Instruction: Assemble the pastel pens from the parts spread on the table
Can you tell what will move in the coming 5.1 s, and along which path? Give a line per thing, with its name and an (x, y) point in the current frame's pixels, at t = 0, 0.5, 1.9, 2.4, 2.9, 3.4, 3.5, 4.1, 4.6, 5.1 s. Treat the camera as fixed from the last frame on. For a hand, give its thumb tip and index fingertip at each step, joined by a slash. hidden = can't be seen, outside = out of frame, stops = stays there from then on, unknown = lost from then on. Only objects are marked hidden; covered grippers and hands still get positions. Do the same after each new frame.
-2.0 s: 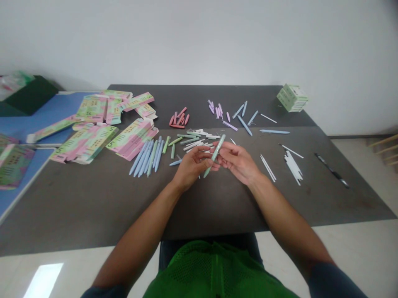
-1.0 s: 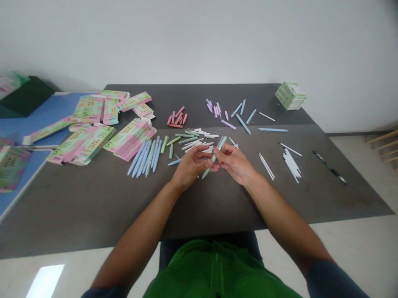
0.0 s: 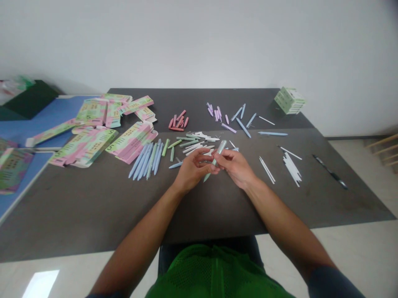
pale green assembled pen: (215, 161) (193, 147) (186, 165) stops
green pen upper barrel: (188, 143) hidden hidden hidden hidden (216, 167) (215, 167) (215, 168) (214, 170) (216, 171)
green pen lower barrel: (193, 136) (193, 136) (193, 136) (193, 136) (193, 136) (193, 136) (193, 136) (192, 136) (219, 158) (224, 166)
left hand: (218, 168)/(211, 152) (193, 155)/(192, 150) (181, 145)/(183, 148) (189, 142)/(191, 145) (194, 147)/(198, 149) (211, 171)/(213, 170) (211, 169)/(212, 170) (213, 172)/(213, 171) (210, 173)/(211, 172) (214, 175)/(215, 174)
right hand: (216, 155)/(214, 160) (211, 157)/(209, 156) (213, 161)/(209, 162) (215, 159)/(211, 161) (218, 156)/(214, 157) (207, 141)/(205, 142) (202, 139)/(201, 140) (199, 139)/(197, 139) (227, 158)/(224, 160) (231, 165)/(229, 167)

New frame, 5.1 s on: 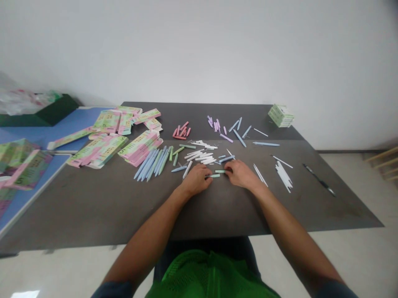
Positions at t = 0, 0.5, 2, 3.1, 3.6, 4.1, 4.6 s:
white ink refill: hidden hidden hidden (272, 167) (243, 154) (221, 154) (211, 161)
left hand: (212, 178)/(213, 178) (207, 169)/(210, 170) (214, 171)/(215, 172) (214, 171)/(216, 173) (210, 167)/(210, 168) (199, 158)/(201, 160) (200, 157)/(200, 157)
right hand: (227, 171)/(226, 172) (220, 147)/(217, 146) (268, 169)/(267, 170) (271, 164)/(270, 165) (241, 152)/(245, 153) (219, 155)/(222, 155) (212, 162)/(210, 161)

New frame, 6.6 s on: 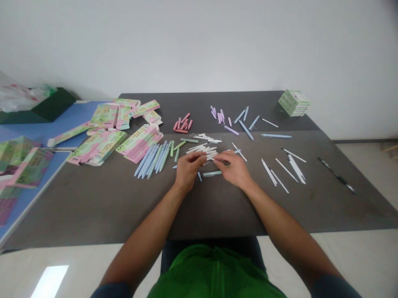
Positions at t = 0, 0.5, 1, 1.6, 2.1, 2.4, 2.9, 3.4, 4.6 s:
green pen lower barrel: (224, 168) (224, 168) (225, 166) (227, 150) (227, 149) (225, 150) (216, 157) (216, 159) (214, 166)
white ink refill: (210, 158) (212, 163) (206, 166) (206, 158) (213, 159) (213, 160) (209, 164) (208, 163) (206, 168)
left hand: (207, 157)/(206, 154) (209, 157)/(209, 161) (209, 157)/(209, 155) (207, 159)/(211, 155) (211, 166)/(219, 162) (212, 166)/(220, 163) (211, 166)/(213, 156) (211, 162)/(208, 152) (208, 172)/(212, 156)
right hand: (215, 161)/(212, 161) (218, 161)/(216, 159) (230, 166)/(228, 167) (231, 148)/(229, 146) (231, 147)/(229, 144) (229, 149)/(226, 145) (218, 157)/(218, 153) (220, 158)/(220, 156) (214, 168)/(211, 168)

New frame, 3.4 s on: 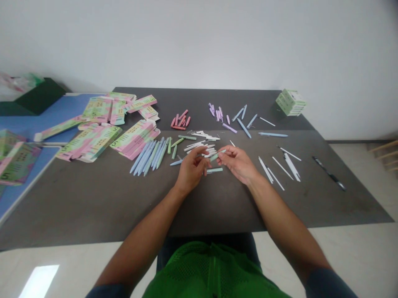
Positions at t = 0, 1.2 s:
green pen lower barrel: (216, 156) (213, 163)
left hand: (210, 159)/(207, 149) (206, 169)/(211, 154)
right hand: (219, 156)/(219, 154) (213, 166)/(209, 165)

